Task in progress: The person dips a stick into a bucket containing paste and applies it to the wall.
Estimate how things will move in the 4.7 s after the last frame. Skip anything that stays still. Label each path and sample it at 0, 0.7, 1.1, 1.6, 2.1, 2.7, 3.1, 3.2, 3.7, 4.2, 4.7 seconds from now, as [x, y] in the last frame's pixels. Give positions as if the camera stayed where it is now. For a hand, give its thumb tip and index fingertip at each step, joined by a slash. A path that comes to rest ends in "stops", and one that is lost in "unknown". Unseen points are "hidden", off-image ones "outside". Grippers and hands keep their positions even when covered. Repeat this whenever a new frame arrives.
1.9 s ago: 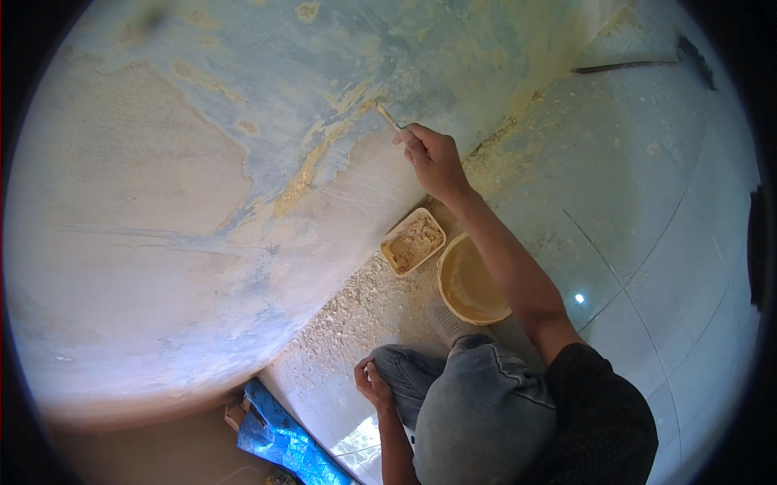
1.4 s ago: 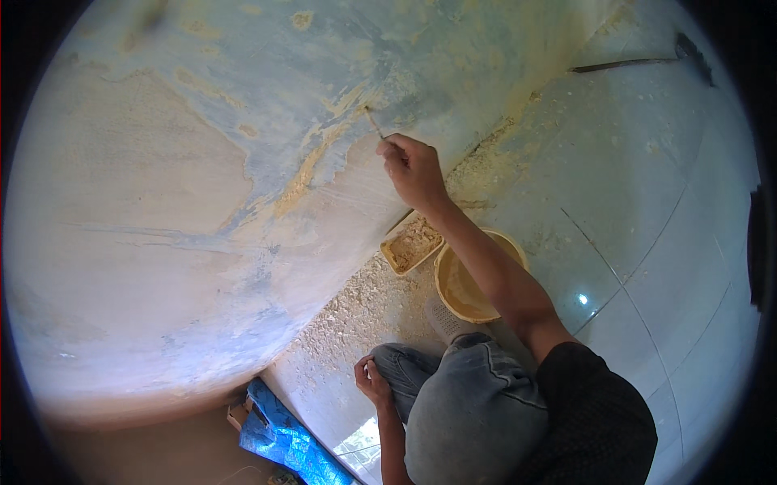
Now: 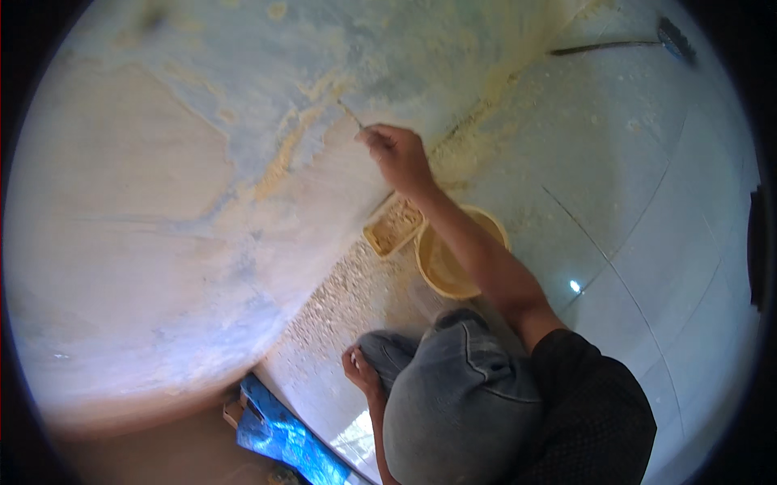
thin paste-covered stick: [361, 125] [466, 257] [463, 250] hidden hidden hidden hidden hidden [451, 273] [450, 149] [382, 76]
left hand: [355, 351]/[356, 347] [357, 347]/[358, 343] [352, 333]/[353, 328] [399, 255]/[402, 238] [409, 249]/[420, 231] [412, 250]/[422, 232] [411, 252]/[419, 233] [416, 252]/[419, 233] [418, 254]/[415, 234] [385, 277]/[394, 272] [382, 282]/[389, 285]
right hand: [369, 136]/[365, 140] [467, 247]/[468, 259] [467, 253]/[469, 254] [457, 255]/[457, 253] [456, 262]/[456, 259] [449, 269]/[455, 266] [449, 274]/[456, 271] [450, 275]/[457, 272] [460, 273]/[463, 273] [458, 145]/[458, 140] [386, 77]/[383, 75]

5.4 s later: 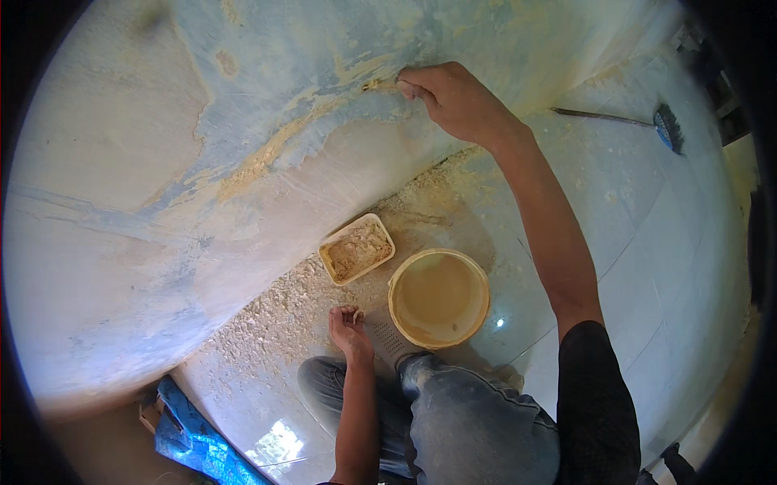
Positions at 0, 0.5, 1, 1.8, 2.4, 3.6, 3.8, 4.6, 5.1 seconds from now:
thin paste-covered stick: [403, 85] [402, 97] [408, 119] [389, 113] [389, 113] [441, 116] [436, 115] [431, 123] [425, 126]
right hand: [418, 86]/[419, 89] [413, 101]/[416, 108] [416, 122]/[410, 137] [394, 116]/[387, 131] [392, 121]/[386, 130] [449, 117]/[442, 109] [448, 119]/[441, 108] [437, 131]/[433, 118] [430, 134]/[425, 122]

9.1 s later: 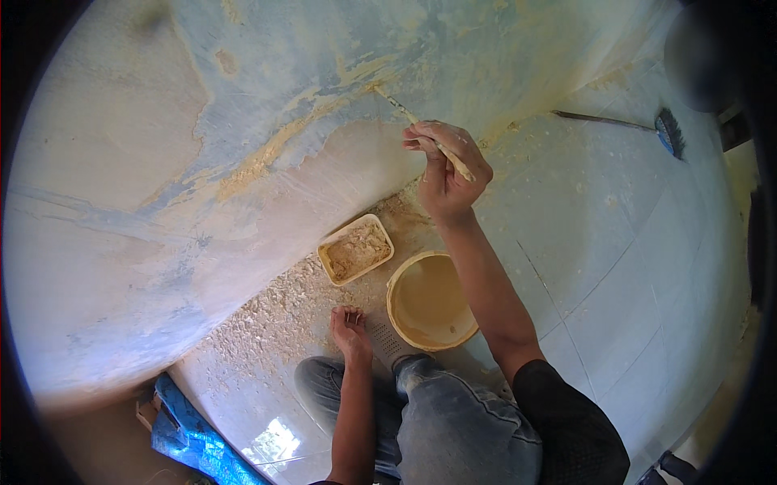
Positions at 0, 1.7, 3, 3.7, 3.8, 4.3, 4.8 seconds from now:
thin paste-covered stick: [425, 130] [425, 130] [427, 130] [405, 101] [412, 101] [422, 100] [411, 141]
right hand: [428, 134]/[422, 123] [432, 132]/[422, 120] [436, 133]/[427, 122] [410, 100]/[415, 103] [417, 101]/[424, 106] [427, 99]/[431, 100] [414, 119]/[394, 131]

